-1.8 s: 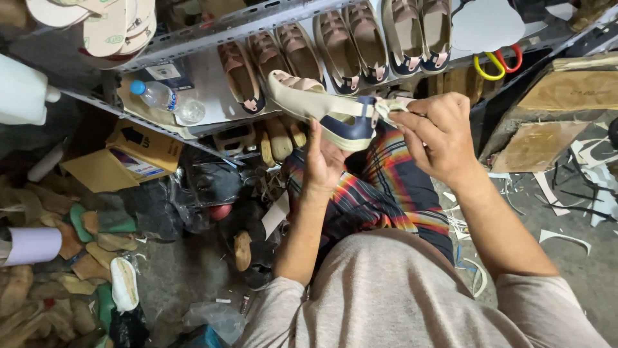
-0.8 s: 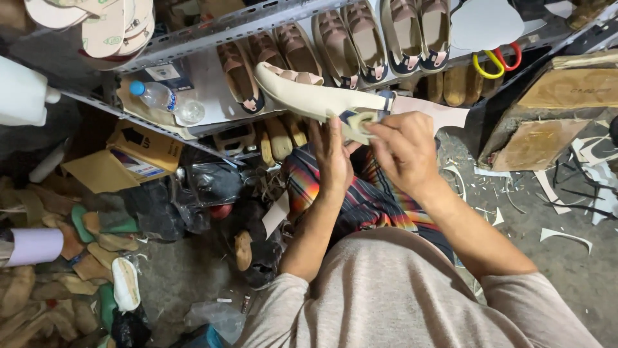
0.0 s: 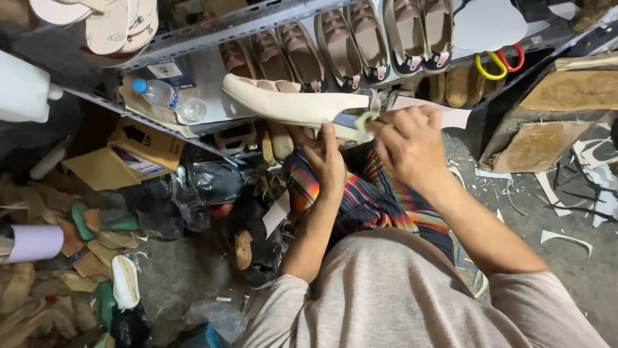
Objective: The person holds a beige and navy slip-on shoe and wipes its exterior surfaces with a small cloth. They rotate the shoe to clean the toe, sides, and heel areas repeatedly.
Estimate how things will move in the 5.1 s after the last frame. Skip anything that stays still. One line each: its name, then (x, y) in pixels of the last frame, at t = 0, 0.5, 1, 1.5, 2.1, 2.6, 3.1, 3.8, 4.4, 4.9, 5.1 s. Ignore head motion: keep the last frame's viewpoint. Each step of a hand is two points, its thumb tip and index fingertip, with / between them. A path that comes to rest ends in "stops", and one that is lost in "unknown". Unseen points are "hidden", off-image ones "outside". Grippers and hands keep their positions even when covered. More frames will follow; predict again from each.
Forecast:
beige and navy slip-on shoe: (299, 107) (296, 108) (300, 107) (305, 103) (305, 100) (308, 100) (306, 101) (310, 103) (323, 106) (334, 99) (335, 104)
small cream cloth: (367, 122) (375, 107) (371, 116) (370, 119) (368, 123) (364, 121) (350, 116) (367, 124) (369, 125) (340, 135) (358, 132)
left hand: (327, 123)/(287, 119) (329, 126)/(287, 121) (334, 123)/(290, 118) (335, 125)/(293, 118) (332, 119)/(287, 111) (342, 123)/(292, 116) (349, 120)/(293, 113) (303, 111)/(291, 107) (300, 109)/(312, 102) (312, 106)/(340, 102) (311, 104)/(344, 104)
right hand: (376, 135)/(372, 129) (384, 122)/(379, 116) (382, 126)/(373, 117) (369, 129)/(370, 117) (373, 131)/(374, 128) (369, 131)/(374, 126) (357, 129)/(361, 120) (374, 132)/(379, 128) (372, 131)/(382, 129) (353, 143)/(351, 135) (369, 136)/(368, 130)

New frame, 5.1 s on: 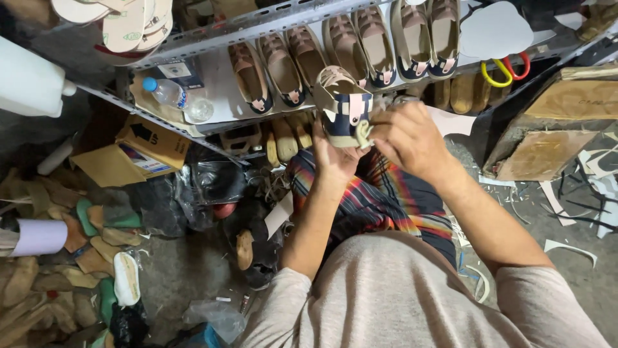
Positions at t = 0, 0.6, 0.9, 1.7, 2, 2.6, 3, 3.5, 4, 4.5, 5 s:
beige and navy slip-on shoe: (341, 106) (347, 109) (350, 105) (348, 106) (352, 106) (351, 105) (353, 107) (354, 108) (351, 112) (353, 112) (348, 109)
small cream cloth: (364, 133) (363, 134) (349, 145) (369, 124) (352, 144) (370, 121) (366, 131) (359, 136) (378, 119) (360, 126) (355, 130)
left hand: (318, 105)/(350, 106) (322, 114)/(351, 119) (324, 119)/(347, 125) (314, 124)/(353, 124) (320, 125)/(350, 126) (311, 126)/(351, 124) (305, 142)/(353, 121) (310, 123)/(356, 125) (318, 131)/(357, 125) (325, 118)/(352, 121) (320, 119)/(346, 118)
right hand: (374, 138)/(374, 131) (370, 141)/(369, 134) (362, 150)/(359, 142) (377, 125)/(373, 119) (370, 151)/(358, 143) (386, 124)/(375, 118) (383, 129)/(368, 130) (381, 136)/(359, 137) (398, 120)/(382, 120) (372, 135)/(363, 128) (370, 143)/(357, 135)

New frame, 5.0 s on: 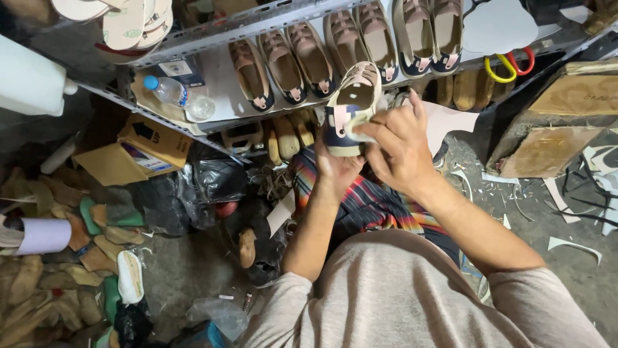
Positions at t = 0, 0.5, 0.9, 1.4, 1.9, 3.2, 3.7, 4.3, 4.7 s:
small cream cloth: (358, 128) (366, 140) (374, 134) (374, 134) (372, 140) (371, 141) (394, 120) (378, 130) (378, 140)
left hand: (322, 117)/(349, 116) (314, 113)/(347, 114) (320, 115)/(349, 112) (327, 109)/(352, 110) (335, 113)/(358, 115) (328, 109)/(355, 115) (333, 112)/(370, 121) (327, 113)/(353, 112) (326, 111)/(354, 105)
right hand: (373, 140)/(360, 132) (372, 148)/(362, 141) (368, 127)/(373, 106) (361, 135)/(373, 120) (364, 133)/(376, 129) (366, 132)/(376, 127) (386, 107)/(396, 95) (373, 129)/(383, 120) (368, 135)/(382, 129)

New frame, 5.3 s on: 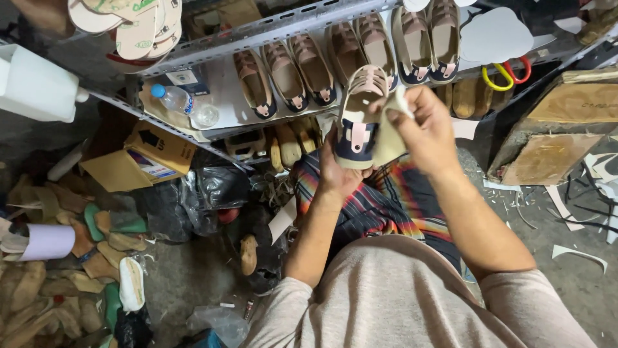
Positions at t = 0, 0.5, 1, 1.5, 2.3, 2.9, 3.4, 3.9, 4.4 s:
beige and navy slip-on shoe: (361, 116) (342, 108) (339, 106) (344, 109) (335, 104) (342, 93) (346, 93) (351, 92) (362, 95)
small cream cloth: (392, 128) (383, 127) (376, 140) (380, 140) (380, 144) (387, 153) (387, 144) (384, 144) (388, 135)
left hand: (331, 121)/(365, 133) (319, 132)/(330, 122) (318, 129)/(335, 121) (322, 120)/(339, 113) (319, 121)/(333, 111) (335, 125)/(328, 109) (338, 125)/(328, 106) (345, 126)/(335, 105) (353, 134)/(345, 110)
right hand: (379, 108)/(390, 102) (381, 125)/(391, 117) (373, 134)/(382, 128) (381, 133)/(390, 128) (376, 138)/(385, 133) (384, 153)/(391, 141) (388, 140)/(395, 131) (383, 139)/(390, 131) (386, 132)/(393, 124)

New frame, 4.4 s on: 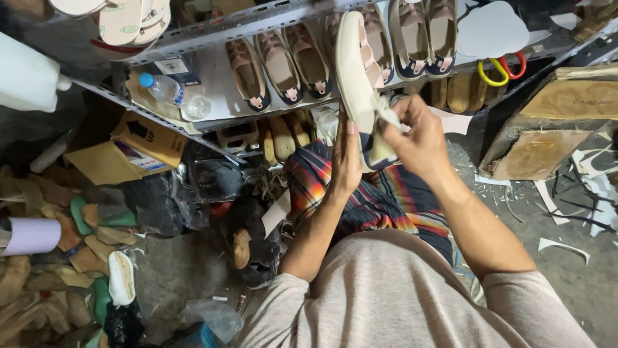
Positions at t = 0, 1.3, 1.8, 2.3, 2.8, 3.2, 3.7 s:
beige and navy slip-on shoe: (360, 87) (369, 114) (372, 130) (373, 134) (373, 137) (370, 135) (367, 131)
small cream cloth: (385, 129) (349, 136) (356, 116) (383, 90) (372, 109) (362, 127) (350, 142)
left hand: (350, 127)/(342, 102) (349, 153)/(362, 147) (351, 158)/(353, 132) (357, 169)/(355, 139) (359, 162)/(361, 135) (354, 161)/(357, 138) (346, 165)/(347, 145)
right hand: (383, 125)/(391, 118) (360, 146)/(357, 136) (369, 123)/(382, 123) (396, 84)/(398, 91) (381, 115)/(392, 111) (372, 135)/(379, 139) (364, 148)/(366, 142)

